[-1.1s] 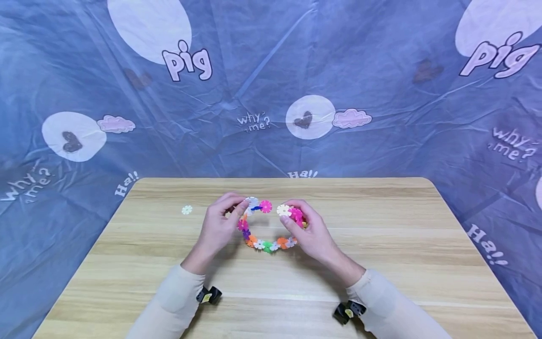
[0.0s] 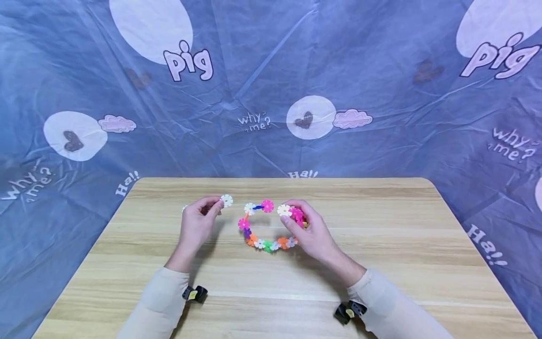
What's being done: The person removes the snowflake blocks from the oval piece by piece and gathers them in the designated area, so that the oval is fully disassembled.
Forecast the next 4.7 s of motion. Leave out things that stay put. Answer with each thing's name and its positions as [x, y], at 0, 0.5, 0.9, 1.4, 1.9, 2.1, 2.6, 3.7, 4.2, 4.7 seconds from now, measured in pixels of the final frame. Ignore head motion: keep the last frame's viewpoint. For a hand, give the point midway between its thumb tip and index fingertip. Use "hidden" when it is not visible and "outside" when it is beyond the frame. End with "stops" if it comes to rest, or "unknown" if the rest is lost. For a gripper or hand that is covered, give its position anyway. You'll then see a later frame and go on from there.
white snowflake block: [227, 201] [219, 201] [214, 201] [208, 201] [201, 201] [199, 202] [197, 205] [202, 209] stops
left hand: [226, 202] [218, 203] [212, 203] [205, 203] [198, 203] [196, 203] [195, 205] [196, 207] [206, 207] [220, 208]

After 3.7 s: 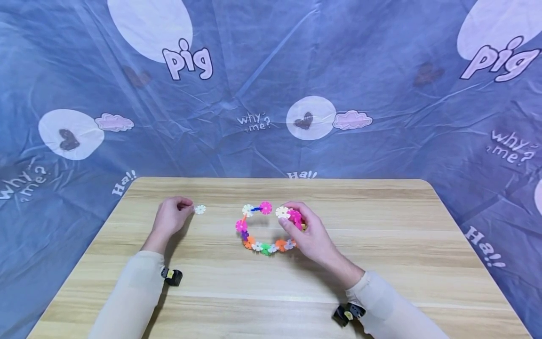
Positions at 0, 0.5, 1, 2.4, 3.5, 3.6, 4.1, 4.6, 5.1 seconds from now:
white snowflake block: [282, 213] [282, 212] [283, 213] [279, 215] [275, 218] [274, 217] [265, 211] stops
pink snowflake block: [290, 212] [290, 212] [290, 212] [288, 215] [285, 218] [284, 218] [274, 211] stops
pink snowflake block: [296, 217] [295, 217] [295, 217] [293, 221] [290, 224] [289, 223] [281, 216] stops
left hand: [194, 208] [205, 208] [219, 208] [257, 216] [273, 222] [273, 222] [264, 215] [269, 212] [270, 213]

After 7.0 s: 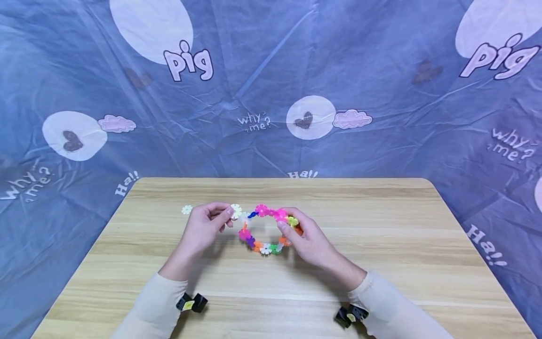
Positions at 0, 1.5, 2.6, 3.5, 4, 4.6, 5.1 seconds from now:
white snowflake block: [235, 211] [201, 214] [184, 218] [184, 222] stops
left hand: [236, 212] [200, 213] [182, 217] [182, 222] [181, 220] [216, 211] [242, 215]

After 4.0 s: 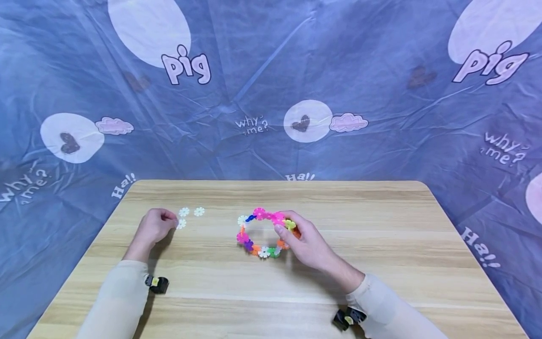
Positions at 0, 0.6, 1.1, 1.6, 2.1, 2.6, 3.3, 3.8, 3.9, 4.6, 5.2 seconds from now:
pink snowflake block: [268, 217] [268, 214] [269, 211] [268, 211] [265, 213] [264, 213] [259, 211] [260, 211] [260, 211] [255, 208] [242, 211]
left hand: [178, 222] [213, 213] [239, 218] [251, 217] [264, 215] [273, 218] [269, 215] [270, 216] [270, 216] [262, 213] [245, 211]

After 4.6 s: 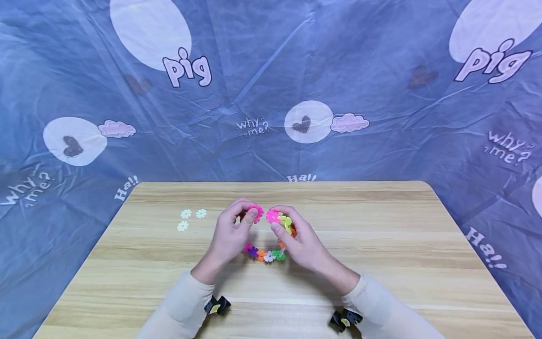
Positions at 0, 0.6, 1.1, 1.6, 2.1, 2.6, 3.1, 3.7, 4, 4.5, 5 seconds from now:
pink snowflake block: [256, 209] [243, 212] [231, 213] [217, 215] [205, 216] [200, 219] [196, 224] stops
left hand: [264, 213] [246, 212] [232, 213] [216, 213] [203, 215] [197, 218] [196, 223] [196, 223] [196, 223] [201, 222] [215, 217]

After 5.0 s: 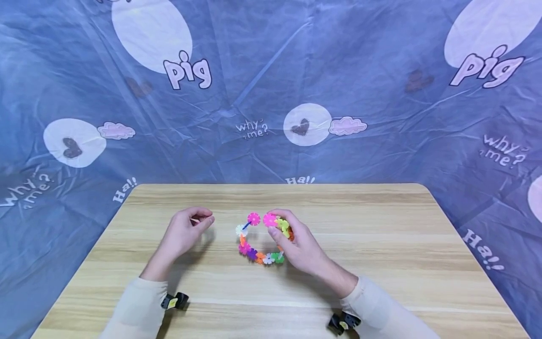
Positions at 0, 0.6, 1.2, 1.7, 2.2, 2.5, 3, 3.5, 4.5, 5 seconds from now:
pink snowflake block: [269, 219] [269, 220] [267, 220] [264, 221] [262, 222] [256, 220] [253, 216] [253, 221] [251, 220] [245, 217]
left hand: [215, 218] [229, 218] [248, 221] [259, 222] [261, 224] [254, 222] [253, 218] [261, 219] [257, 219] [251, 217]

